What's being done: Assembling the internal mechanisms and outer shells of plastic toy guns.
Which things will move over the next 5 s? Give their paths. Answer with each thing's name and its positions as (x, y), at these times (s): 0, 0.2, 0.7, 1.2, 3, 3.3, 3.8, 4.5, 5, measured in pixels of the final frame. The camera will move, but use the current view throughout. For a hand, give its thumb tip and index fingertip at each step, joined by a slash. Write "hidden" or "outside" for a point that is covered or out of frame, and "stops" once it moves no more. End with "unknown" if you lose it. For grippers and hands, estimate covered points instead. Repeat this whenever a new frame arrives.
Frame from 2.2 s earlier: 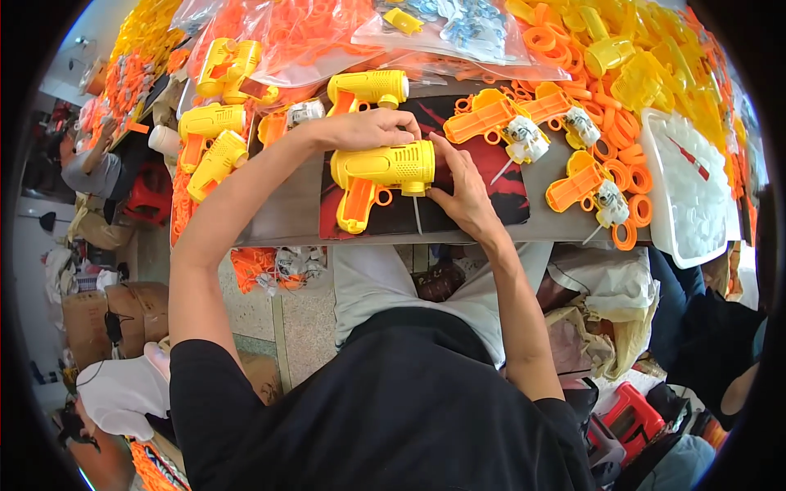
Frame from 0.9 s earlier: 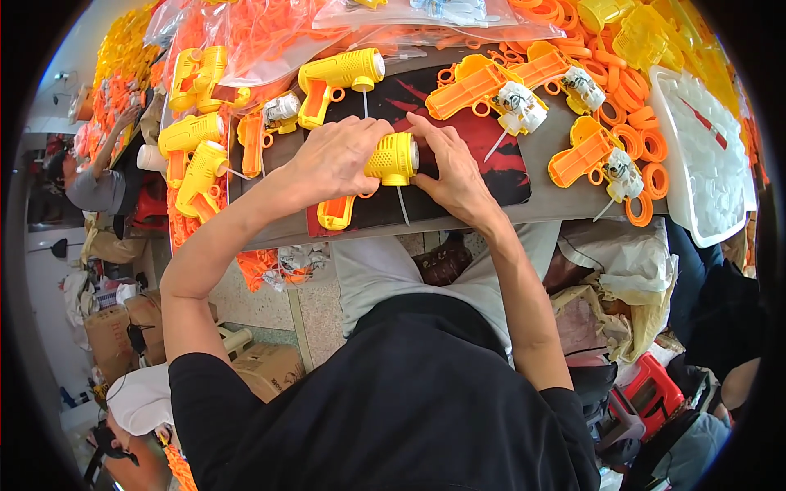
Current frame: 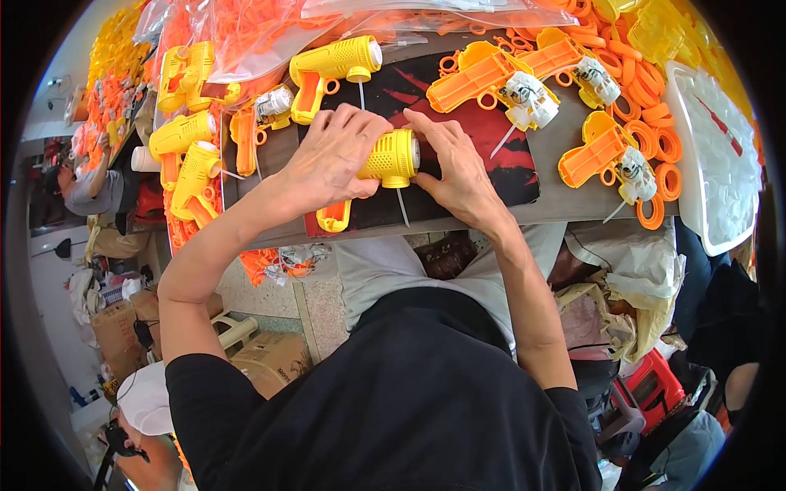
yellow toy gun shell half: (383, 157) (384, 157) (385, 157) (384, 156) (383, 156) (401, 158) (375, 156) (385, 144) (387, 134)
toy gun half with orange grip and white mechanism: (338, 207) (339, 208) (339, 208) (336, 210) (338, 207) (349, 214) (356, 189) (359, 177) (365, 158)
left hand: (370, 176)/(389, 127) (372, 180)/(389, 126) (371, 184)/(394, 126) (371, 183)/(390, 125) (369, 187)/(387, 132) (383, 186)/(405, 123) (342, 168)/(330, 146) (349, 170)/(336, 127) (365, 200)/(325, 166)
right hand: (421, 177)/(408, 113) (422, 177)/(410, 114) (422, 176)/(411, 114) (422, 177)/(408, 112) (416, 178)/(414, 110) (401, 153)/(408, 128) (416, 158)/(418, 128) (432, 145)/(426, 126) (443, 127)/(425, 122)

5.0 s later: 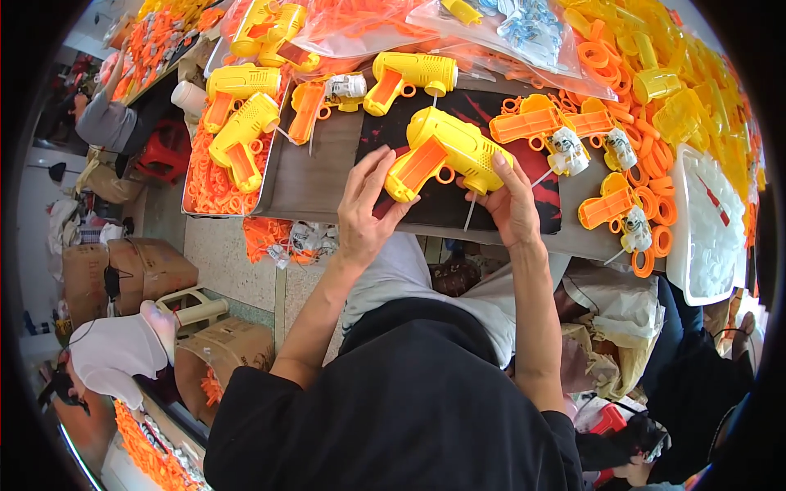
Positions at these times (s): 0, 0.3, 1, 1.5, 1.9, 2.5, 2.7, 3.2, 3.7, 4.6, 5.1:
yellow toy gun shell half: (452, 145) (450, 145) (446, 157) (443, 156) (443, 162) (438, 161) (435, 158) (443, 163) (441, 160) (376, 122) (344, 136)
toy gun half with orange grip and white mechanism: (426, 160) (425, 160) (419, 178) (417, 172) (417, 181) (411, 184) (408, 183) (414, 180) (395, 196) (419, 163) (418, 162)
left hand: (415, 197)/(394, 154) (417, 196)/(394, 157) (421, 162)/(404, 129) (422, 147)/(407, 116) (424, 159)/(422, 125) (422, 162)/(400, 129) (423, 160)/(405, 126) (438, 185)/(451, 120) (430, 180)/(466, 140) (350, 104)/(396, 82) (374, 173)/(370, 137)
right hand: (500, 153)/(481, 145) (499, 153)/(481, 146) (483, 173)/(486, 148) (480, 175)/(479, 151) (480, 180)/(480, 150) (469, 177)/(477, 149) (468, 177)/(473, 150) (467, 160)/(468, 147) (479, 157)/(465, 141) (471, 192)/(471, 178) (475, 170)/(486, 150)

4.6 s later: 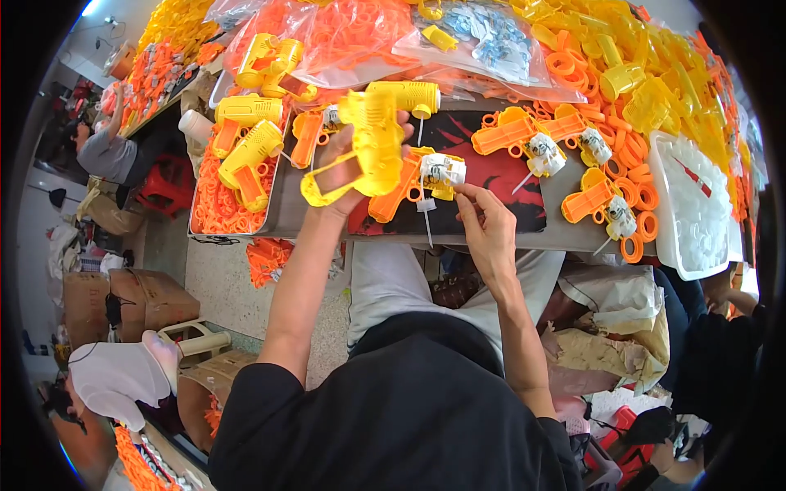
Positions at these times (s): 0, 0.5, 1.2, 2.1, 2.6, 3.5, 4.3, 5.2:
yellow toy gun shell half: (371, 145) (342, 161) (334, 169) stops
toy gun half with orange grip and white mechanism: (411, 176) (410, 175) (417, 169) (416, 168) (421, 160) (422, 164) (428, 161) (389, 202)
left hand: (349, 125)/(387, 106) (372, 191)/(367, 157) (427, 213)/(426, 196) (430, 201)/(448, 196) (421, 197)/(435, 177) (421, 201)/(436, 167) (416, 182)/(419, 136) (418, 190)/(451, 147)
right hand: (460, 200)/(460, 188) (463, 181)/(471, 162) (439, 174)/(450, 155) (441, 178)/(449, 158) (436, 174)/(447, 153) (446, 171)/(454, 144) outside (459, 201)/(468, 144)

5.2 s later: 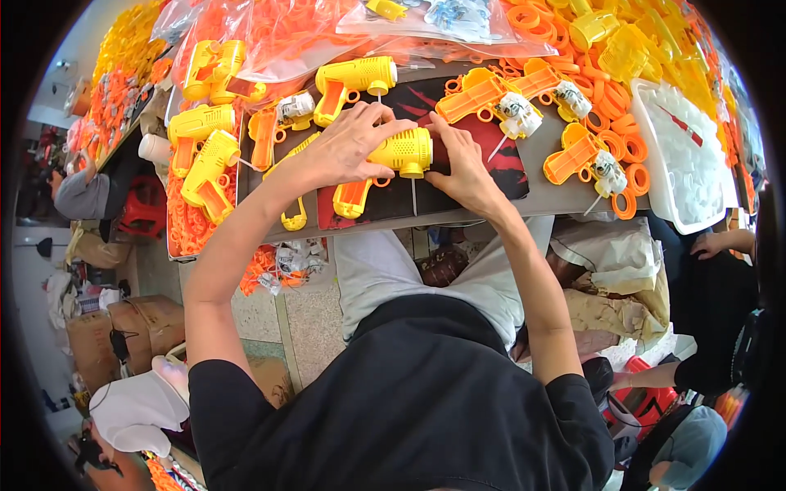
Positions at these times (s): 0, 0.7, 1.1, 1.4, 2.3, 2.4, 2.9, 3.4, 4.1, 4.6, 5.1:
toy gun half with orange grip and white mechanism: (356, 190) (351, 193) (350, 197) (352, 200) (347, 200) (349, 200) (359, 212) (376, 184) (371, 189) (370, 187) (376, 195)
yellow toy gun shell half: (393, 152) (395, 155) (399, 157) (404, 160) (401, 161) (404, 160) (419, 169) (401, 156) (400, 160) (400, 158) (407, 165)
left hand: (386, 173)/(413, 122) (383, 173)/(404, 131) (379, 177)/(407, 131) (379, 181)/(409, 134) (378, 181)/(412, 131) (378, 179)/(411, 131) (394, 186)/(428, 138) (380, 167)/(356, 140) (385, 170)/(353, 138) (388, 170)/(358, 134) (395, 182)/(390, 138)
right hand: (431, 176)/(432, 115) (426, 178)/(425, 119) (424, 179)/(424, 123) (424, 179)/(424, 125) (427, 145)/(428, 141) (429, 144)/(428, 140) (417, 157)/(423, 145) (430, 172)/(436, 144) (426, 175)/(432, 146) (426, 172)/(431, 145) (431, 189)/(440, 149)

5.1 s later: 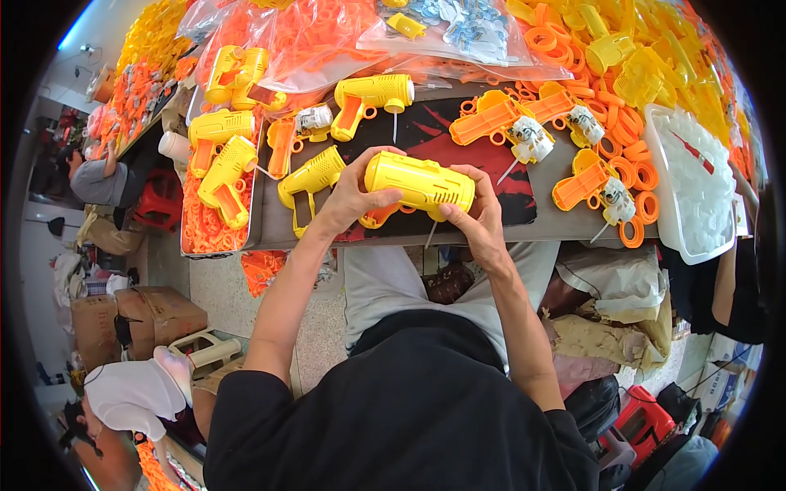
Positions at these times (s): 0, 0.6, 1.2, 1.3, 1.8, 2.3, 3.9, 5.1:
toy gun half with orange grip and white mechanism: (384, 212) (413, 180) (407, 178) (411, 175) (394, 188) (381, 163) (405, 181) (423, 176)
yellow toy gun shell half: (416, 184) (410, 192) (404, 200) (408, 197) (361, 161) (364, 169) (378, 170) (415, 185)
left hand: (404, 200)/(402, 156) (418, 213)/(409, 159) (386, 228)/(380, 163) (384, 223)/(394, 151) (379, 188)/(369, 132) (373, 200)/(375, 128) (393, 202)/(386, 127) (419, 204)/(411, 156)
right hand: (439, 209)/(450, 170) (412, 199)/(422, 156) (430, 219)/(442, 161) (431, 216)/(444, 154) (439, 211)/(436, 166) (430, 210)/(439, 169) (447, 228)/(454, 183) (419, 197)/(427, 162)

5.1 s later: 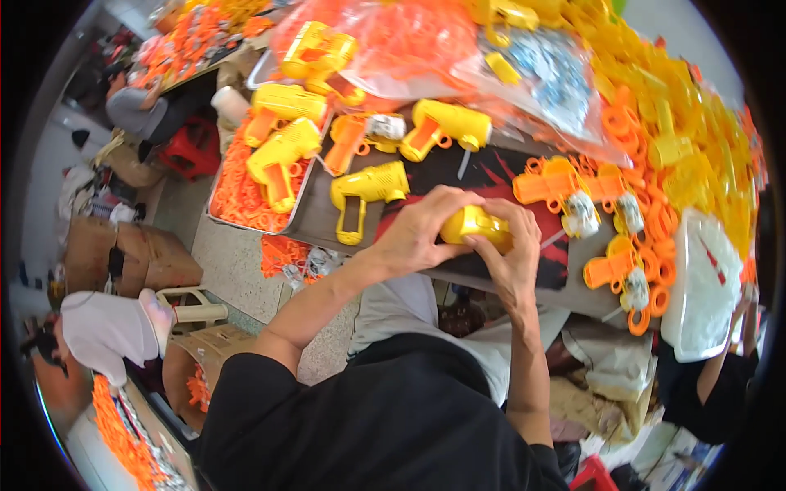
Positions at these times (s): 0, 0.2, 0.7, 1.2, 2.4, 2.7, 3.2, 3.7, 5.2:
toy gun half with orange grip and white mechanism: (479, 221) (465, 194) (329, 13) (346, 35) stops
yellow toy gun shell half: (473, 228) (461, 203) outside (342, 17) stops
toy gun half with orange grip and white mechanism: (556, 190) (556, 190) (556, 190) (556, 190) (468, 215) (466, 222) (482, 242) (442, 236) (422, 241)
yellow toy gun shell half: hidden hidden hidden hidden (688, 176) (691, 169) (538, 203) (485, 215) (483, 221)
left hand: (469, 247)/(478, 201) (442, 217)/(441, 164) outside/(297, 7) (375, 89)/(365, 64) (436, 260)/(438, 228) (440, 267)/(437, 232) (506, 211)/(560, 172) (478, 238)/(509, 195) (458, 229)/(489, 201)
right hand: (470, 239)/(488, 210) (500, 227)/(517, 203) (509, 224)/(516, 213) (512, 223)/(514, 215) (655, 176)/(667, 181) (671, 172)/(677, 177) (587, 189)/(565, 185) (502, 244)/(519, 190) (495, 245)/(516, 194)

